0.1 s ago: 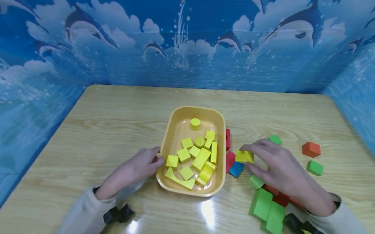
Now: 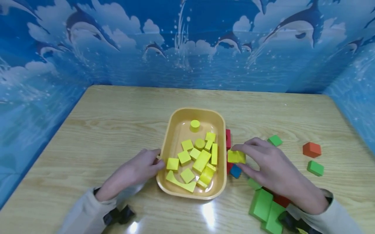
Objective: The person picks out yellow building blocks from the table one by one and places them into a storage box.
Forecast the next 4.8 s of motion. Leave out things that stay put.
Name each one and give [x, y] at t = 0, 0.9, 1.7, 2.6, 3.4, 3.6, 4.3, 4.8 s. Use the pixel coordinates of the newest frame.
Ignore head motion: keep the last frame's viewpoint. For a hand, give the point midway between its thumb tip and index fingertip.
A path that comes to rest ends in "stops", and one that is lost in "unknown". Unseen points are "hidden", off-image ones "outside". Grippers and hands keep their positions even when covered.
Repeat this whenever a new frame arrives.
yellow cube block: [236, 157] [182, 157] [178, 148] stops
small yellow block: hidden [274, 167] [274, 167] hidden [232, 141] [213, 138] [194, 136] [193, 136]
right hand: [235, 159] [182, 160] [178, 160] [266, 167] [228, 142] [211, 139] [197, 144] [197, 143]

